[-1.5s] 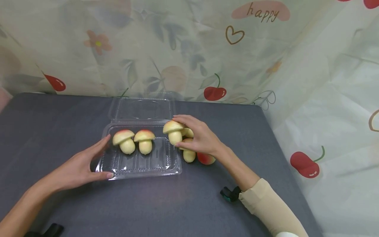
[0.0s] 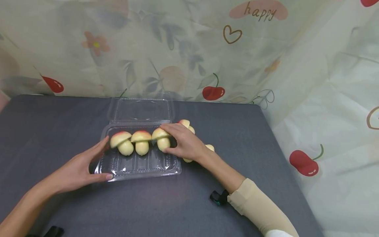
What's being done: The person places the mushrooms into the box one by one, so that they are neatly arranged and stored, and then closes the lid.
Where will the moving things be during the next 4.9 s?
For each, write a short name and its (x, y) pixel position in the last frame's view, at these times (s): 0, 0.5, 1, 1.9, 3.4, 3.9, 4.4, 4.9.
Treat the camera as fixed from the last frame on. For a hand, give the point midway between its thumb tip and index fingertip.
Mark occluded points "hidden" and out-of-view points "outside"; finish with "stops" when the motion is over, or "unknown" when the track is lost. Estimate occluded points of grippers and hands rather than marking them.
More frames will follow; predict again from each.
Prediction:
right hand: (163, 138) (163, 139) (162, 139) (167, 136) (196, 140) (202, 146) (205, 150) (206, 150)

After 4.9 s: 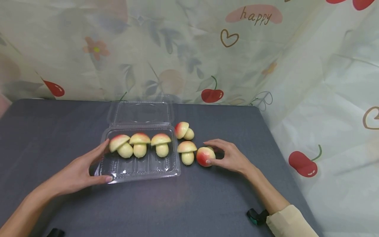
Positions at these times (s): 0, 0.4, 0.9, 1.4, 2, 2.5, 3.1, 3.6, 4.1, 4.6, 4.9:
red-capped toy mushroom: (206, 157) (206, 157) (206, 152) (206, 145) (196, 141) (183, 144) (168, 148) (155, 150) (143, 156) (131, 160) (128, 162)
right hand: (205, 152) (205, 153) (205, 149) (205, 143) (196, 140) (184, 142) (170, 146) (156, 149) (144, 154) (133, 158) (130, 159)

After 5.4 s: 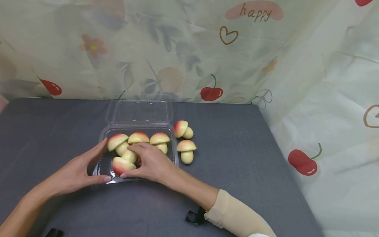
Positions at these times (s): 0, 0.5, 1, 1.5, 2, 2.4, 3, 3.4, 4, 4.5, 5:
red-capped toy mushroom: (125, 163) (117, 164) (120, 164) (123, 164) stops
right hand: (127, 160) (128, 162) (132, 158) (140, 156) (150, 152) (161, 148) (176, 144) (184, 144) (187, 149) stops

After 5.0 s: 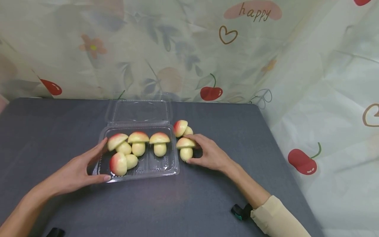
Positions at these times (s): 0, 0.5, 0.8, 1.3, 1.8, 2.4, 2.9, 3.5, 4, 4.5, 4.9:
red-capped toy mushroom: (186, 149) (187, 144) (184, 143) (178, 143) (170, 147) (160, 153) (154, 158) (151, 158) (151, 160) stops
right hand: (186, 148) (188, 145) (186, 143) (179, 143) (171, 146) (162, 152) (154, 157) (151, 158) (151, 157) (154, 159) (161, 153)

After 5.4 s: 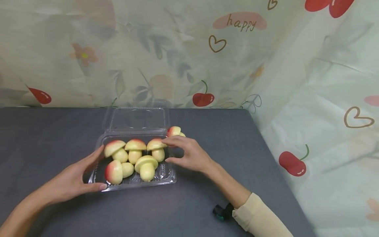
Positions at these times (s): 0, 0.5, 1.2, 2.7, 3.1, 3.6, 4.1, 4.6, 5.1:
red-capped toy mushroom: (176, 133) (176, 133) (176, 133) (178, 135) (182, 134) (185, 136) (180, 145) (170, 150) (164, 155)
right hand: (166, 151) (176, 142) (181, 136) (179, 135) (183, 134) (187, 136) (183, 144) (173, 149) (167, 154)

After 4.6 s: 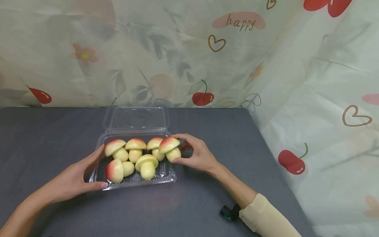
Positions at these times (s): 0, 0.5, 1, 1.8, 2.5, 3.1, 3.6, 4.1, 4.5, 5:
red-capped toy mushroom: (171, 149) (164, 154) (161, 160) stops
clear plastic box's hinged lid: (137, 118) (137, 118) (137, 118) (137, 118) (137, 118) (137, 118) (137, 118) (137, 118) (137, 116) (135, 107)
right hand: (173, 148) (167, 153) (162, 160) (165, 160) (172, 148) (174, 131) (172, 126) (169, 124) (168, 123) (168, 119)

